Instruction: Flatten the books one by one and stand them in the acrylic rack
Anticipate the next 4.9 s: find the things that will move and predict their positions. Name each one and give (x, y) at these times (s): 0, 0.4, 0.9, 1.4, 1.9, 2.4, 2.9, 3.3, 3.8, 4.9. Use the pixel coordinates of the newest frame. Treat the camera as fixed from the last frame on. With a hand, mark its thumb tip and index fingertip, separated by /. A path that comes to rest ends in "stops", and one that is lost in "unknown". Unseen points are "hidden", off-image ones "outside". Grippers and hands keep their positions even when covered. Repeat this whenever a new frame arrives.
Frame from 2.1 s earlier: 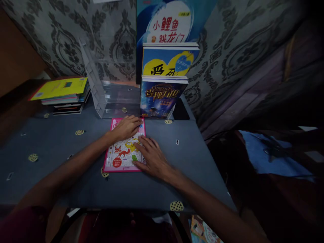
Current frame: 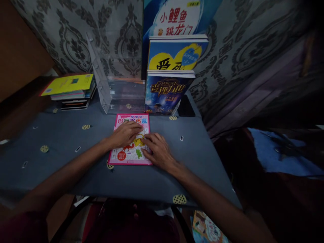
left hand: (137, 133)/(145, 132) (138, 138)/(148, 136) (112, 143)/(120, 139) (134, 145)/(143, 143) (138, 151)/(149, 148) (111, 156)/(122, 152) (141, 158)/(150, 154) (137, 173)/(152, 167) (121, 175)/(136, 168) (117, 165)/(125, 157)
right hand: (142, 148)/(138, 141) (142, 149)/(139, 143) (145, 152)/(142, 146) (149, 158)/(146, 154) (152, 155)/(147, 153) (151, 156)/(147, 154) (156, 152)/(147, 146) (151, 156)/(144, 151) (147, 163)/(143, 156) (147, 165)/(143, 162)

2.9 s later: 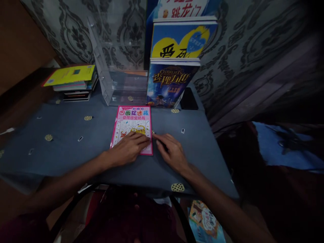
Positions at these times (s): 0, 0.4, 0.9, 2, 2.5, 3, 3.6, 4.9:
pink picture book with fox and tiger: (133, 130) (131, 129) (131, 132) (131, 130) (132, 130) (132, 130) (132, 129) (124, 114)
left hand: (141, 148)/(151, 145) (137, 162)/(152, 157) (122, 164)/(137, 157) (118, 154)/(126, 146) (117, 133)/(120, 127) (118, 120)/(119, 113) (120, 120)/(124, 115) (104, 105)/(107, 109)
right hand: (156, 142)/(148, 136) (151, 146)/(144, 141) (147, 153)/(144, 146) (147, 154)/(143, 152) (147, 154)/(144, 151) (146, 137)/(142, 131) (148, 135)/(145, 128) (146, 118)/(139, 112)

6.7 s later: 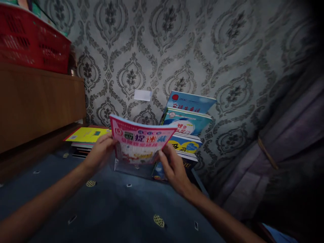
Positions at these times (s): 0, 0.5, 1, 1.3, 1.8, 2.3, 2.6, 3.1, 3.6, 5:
pink picture book with fox and tiger: (140, 145) (145, 101) (144, 104) (144, 108) (147, 100) (149, 95) (149, 94) (148, 105) (146, 110) (147, 110)
left hand: (120, 142)/(124, 136) (130, 94)/(130, 93) (130, 100)/(132, 96) (130, 104)/(131, 100) (132, 95)/(132, 91) (134, 85)/(134, 84) (134, 89)/(134, 86) (135, 99)/(134, 97) (135, 104)/(134, 101) (135, 108)/(138, 103)
right hand: (159, 152)/(154, 147) (160, 107)/(156, 104) (158, 113)/(160, 96) (156, 113)/(162, 91) (160, 105)/(168, 84) (164, 102)/(170, 80) (162, 104)/(166, 82) (163, 103)/(163, 88) (174, 105)/(168, 94) (182, 119)/(178, 109)

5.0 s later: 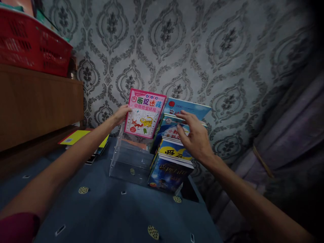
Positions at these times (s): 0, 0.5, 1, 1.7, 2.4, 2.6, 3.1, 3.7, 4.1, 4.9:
yellow book with red edge: (79, 137) (79, 137) (87, 138) (82, 146) (74, 194) (75, 202) (77, 203) (77, 203) (79, 202) outside
left hand: (132, 112)/(136, 108) (131, 110)/(133, 107) (106, 150)/(104, 140) (85, 159)/(93, 154) (75, 230)/(92, 211) (87, 219)/(96, 201) (81, 150)/(90, 143) (86, 148)/(91, 144) (76, 176)/(76, 165) (122, 220)/(126, 204)
right hand: (178, 125)/(174, 116) (168, 145)/(161, 137) (137, 211)/(129, 203) (136, 217)/(130, 215) (136, 218)/(130, 215) (137, 218)/(130, 216) (137, 217)/(131, 215) (137, 217)/(131, 215) (136, 218)/(130, 216) (133, 227)/(124, 215)

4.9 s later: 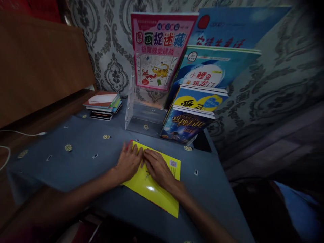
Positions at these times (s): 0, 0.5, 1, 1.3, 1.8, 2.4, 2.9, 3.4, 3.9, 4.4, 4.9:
yellow book with red edge: (151, 174) (150, 174) (150, 173) (150, 172) (149, 167) (147, 164) (148, 166) (149, 164) (151, 163) (146, 162) (146, 162)
left hand: (138, 157)/(142, 148) (141, 157)/(138, 146) (140, 157)/(138, 146) (140, 157)/(139, 147) (138, 153)/(136, 143) (132, 142)/(133, 137) (92, 127)/(93, 122) (73, 122)/(73, 120) (80, 116)/(79, 117) (134, 150)/(137, 146) (142, 154)/(145, 147)
right hand: (146, 161)/(140, 153) (151, 164)/(148, 152) (165, 167)/(163, 154) (165, 167)/(163, 155) (163, 158)/(158, 149) (163, 155)/(158, 147) (166, 158)/(162, 150) (166, 156)/(163, 149) (165, 156)/(163, 149) (162, 155)/(157, 149) (156, 158)/(153, 147)

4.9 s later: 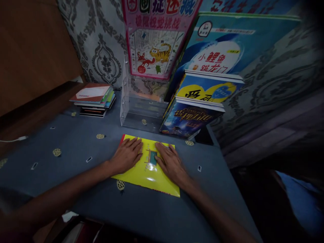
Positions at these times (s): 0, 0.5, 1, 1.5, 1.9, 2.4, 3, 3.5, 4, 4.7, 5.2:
left hand: (141, 153)/(144, 145) (141, 153)/(144, 144) (145, 156)/(153, 152) (137, 182)/(148, 179) (128, 157)/(136, 152) (123, 138)/(129, 139) (120, 134)/(127, 126) (121, 137)/(126, 129) (122, 137)/(127, 136) (151, 157)/(153, 152) (175, 175)/(179, 171)
right hand: (157, 156)/(153, 144) (165, 156)/(164, 145) (165, 156)/(162, 147) (165, 156)/(162, 146) (165, 156)/(162, 146) (119, 189)/(114, 181) (119, 154)/(117, 149) (130, 143)/(129, 138) (173, 150)/(170, 146) (177, 150)/(170, 144) (175, 150)/(170, 144)

